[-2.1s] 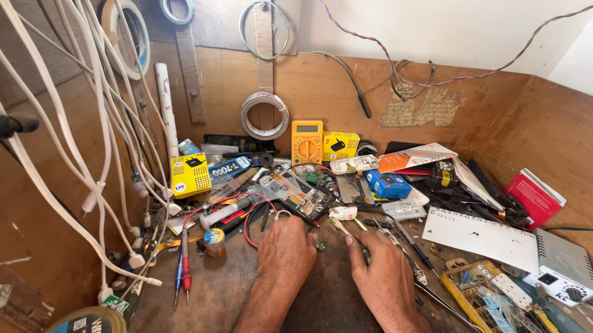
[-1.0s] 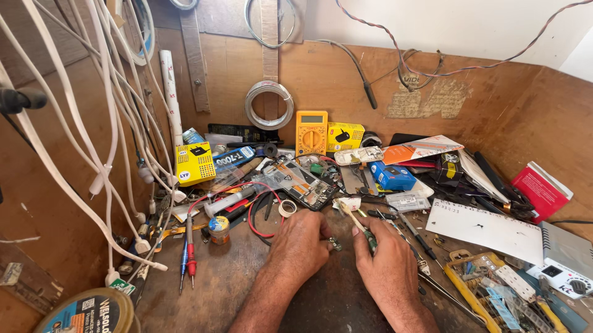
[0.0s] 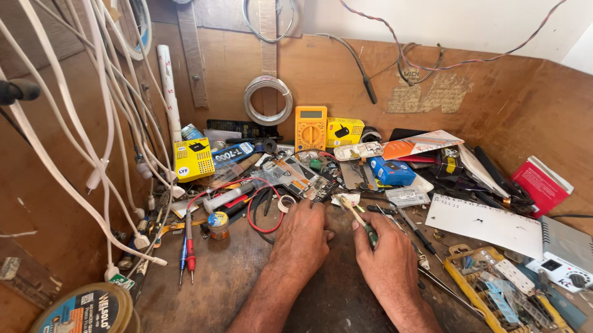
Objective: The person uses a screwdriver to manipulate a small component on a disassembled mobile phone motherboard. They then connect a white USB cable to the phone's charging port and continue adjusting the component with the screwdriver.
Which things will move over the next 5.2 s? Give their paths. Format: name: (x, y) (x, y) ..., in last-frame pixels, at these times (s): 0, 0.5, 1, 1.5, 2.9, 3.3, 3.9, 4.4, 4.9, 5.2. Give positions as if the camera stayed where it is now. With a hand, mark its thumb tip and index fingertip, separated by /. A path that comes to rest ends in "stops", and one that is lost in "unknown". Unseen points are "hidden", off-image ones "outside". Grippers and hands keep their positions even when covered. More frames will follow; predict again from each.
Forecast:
green and white toothbrush: (362, 222) (364, 220) (361, 239) (357, 233) (352, 247) (356, 245) (353, 239) (364, 235) (370, 222) (370, 223)
small green circuit board: (326, 232) (331, 230) (330, 235) (332, 235) hidden (333, 231) (334, 232) (336, 234) (336, 223) (328, 217)
left hand: (330, 235)/(323, 220) (328, 223)/(326, 221) (320, 230)/(321, 233) (319, 230)/(319, 233) (321, 221)/(316, 222) (321, 227)/(322, 230) (324, 228)/(322, 228) (325, 230)/(325, 236) (337, 222)/(326, 214) (320, 210)/(331, 211)
right hand: (357, 226)/(363, 220) (359, 222)/(364, 214) (358, 249)/(361, 225) (354, 237)/(352, 223) (354, 256)/(342, 231) (354, 252)/(353, 234) (354, 247)/(349, 231) (360, 242)/(362, 220) (367, 229)/(371, 216) (365, 229)/(370, 207)

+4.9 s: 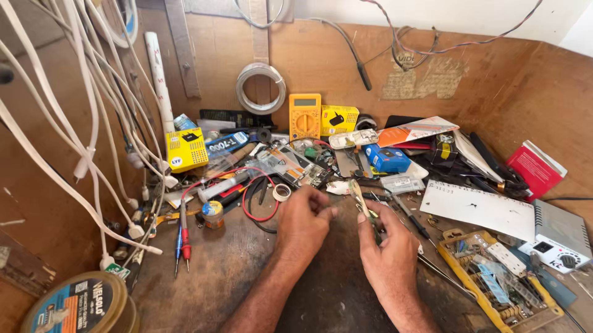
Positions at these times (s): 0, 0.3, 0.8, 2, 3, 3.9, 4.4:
green and white toothbrush: (366, 210) (366, 211) (342, 213) (343, 215) (370, 211) (359, 233) (371, 236)
small green circuit board: (332, 212) (324, 206) (321, 199) (323, 200) (335, 229) (336, 219) (339, 224)
left hand: (333, 211)/(322, 203) (316, 200)/(327, 200) (314, 200)/(320, 190) (316, 196)/(325, 189) (335, 220)/(321, 214) (331, 218)/(329, 217) (332, 220)/(330, 218)
right hand: (362, 216)/(367, 204) (361, 217)/(365, 195) (340, 218)/(337, 196) (339, 221)/(337, 195) (366, 217)/(373, 197) (362, 242)/(357, 224) (368, 245)/(365, 228)

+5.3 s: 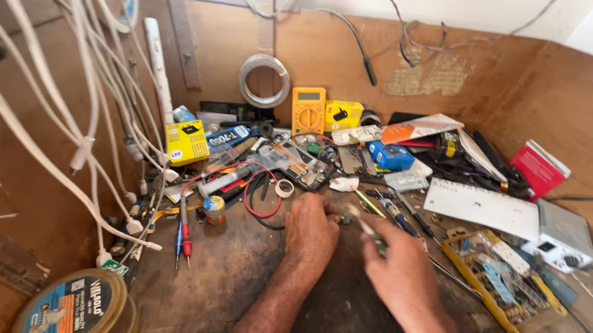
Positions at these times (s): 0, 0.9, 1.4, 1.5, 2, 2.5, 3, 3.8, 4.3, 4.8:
green and white toothbrush: (369, 230) (378, 235) (371, 227) (372, 218) (367, 223) (369, 230) (363, 226) (370, 226) (371, 225) (352, 227)
small green circuit board: (344, 220) (340, 217) (339, 216) (337, 212) (336, 211) (339, 214) (336, 211) (339, 213) (330, 209) (330, 210)
left hand: (334, 214)/(332, 213) (331, 218)/(332, 208) (333, 210)/(331, 207) (330, 208)/(327, 206) (326, 206)/(323, 205) (331, 213)/(329, 209) (329, 207)/(325, 205) (333, 213)/(325, 208) (313, 201)/(317, 192) (325, 209)/(323, 206)
right hand: (363, 236)/(366, 217) (371, 238)/(379, 217) (370, 237)/(371, 221) (368, 224)/(372, 205) (359, 228)/(365, 208) (364, 235)/(368, 221) (359, 229)/(361, 209) (365, 231)/(371, 216) (365, 227)/(373, 213) (349, 232)/(346, 211)

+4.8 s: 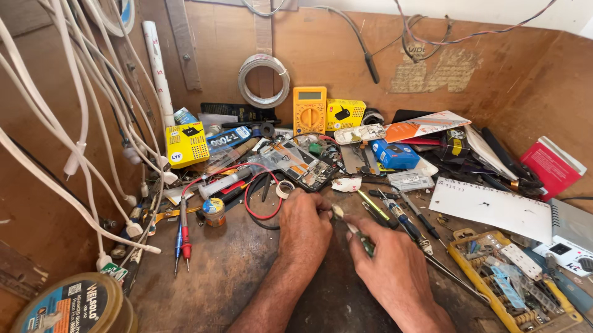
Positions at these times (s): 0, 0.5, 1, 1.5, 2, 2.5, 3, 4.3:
green and white toothbrush: (355, 230) (370, 221) (375, 222) (372, 217) (384, 240) (396, 265) stops
small green circuit board: (332, 214) (334, 211) (333, 211) (344, 194) (339, 191) (332, 200) (334, 199) (342, 194)
clear plastic bag: (276, 157) (276, 157) (276, 157) (276, 157) (276, 157) (279, 156) (240, 135) (221, 145)
left hand: (327, 212)/(325, 209) (325, 210)/(325, 208) (336, 216)/(325, 208) (339, 194)/(338, 188) (332, 191)/(334, 185) (275, 164)/(278, 144) (242, 150)/(242, 149) (308, 156)/(268, 158)
right hand: (351, 236)/(348, 215) (364, 226)/(365, 209) (372, 231)/(382, 214) (359, 206)/(364, 195) (347, 197)/(351, 195) (336, 205)/(341, 203) (339, 206)/(343, 200) (344, 200)/(349, 197)

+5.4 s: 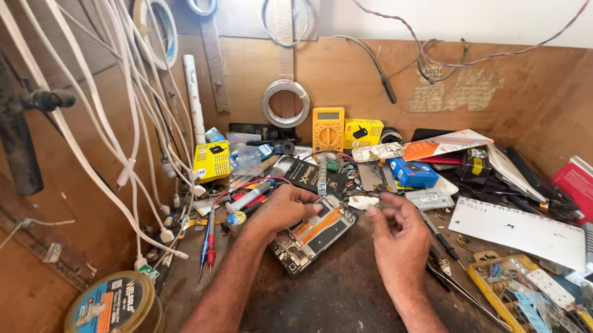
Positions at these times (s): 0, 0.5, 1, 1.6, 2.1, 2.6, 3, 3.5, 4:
small green circuit board: (378, 205) (364, 205) (357, 208) (353, 212) (363, 200) (360, 200) (353, 213) (350, 215) (347, 214)
left hand: (320, 207)/(323, 202) (326, 209)/(323, 203) (337, 224)/(323, 209) (335, 222)/(320, 206) stops
right hand: (373, 211)/(381, 200) (367, 210)/(366, 202) (365, 208)/(364, 202) (360, 209)/(361, 209) (367, 207)/(362, 194) (364, 205)/(358, 194) (360, 211)/(358, 204) stops

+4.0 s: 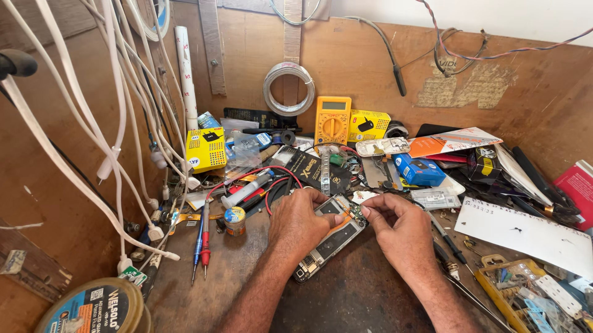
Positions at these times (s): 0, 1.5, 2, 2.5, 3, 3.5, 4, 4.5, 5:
small green circuit board: (357, 214) (353, 210) (356, 202) (338, 177) (329, 186) (326, 191) stops
disassembled mobile phone: (325, 238) (326, 238) (326, 232) (343, 223) (340, 234) (338, 239) stops
left hand: (341, 222)/(325, 205) (334, 212)/(324, 204) (329, 201)/(320, 196) (326, 195)/(315, 184) (317, 178)/(321, 189) (321, 186)/(321, 193) (316, 182)/(324, 192) (317, 188)/(326, 195) (319, 188)/(326, 195)
right hand: (366, 210)/(367, 207) (363, 217)/(361, 207) (378, 203)/(377, 196) (359, 219)/(360, 200) (355, 227)/(354, 204) (352, 228)/(350, 207) (355, 224)/(355, 207) (344, 223)/(341, 200) (342, 226)/(334, 201)

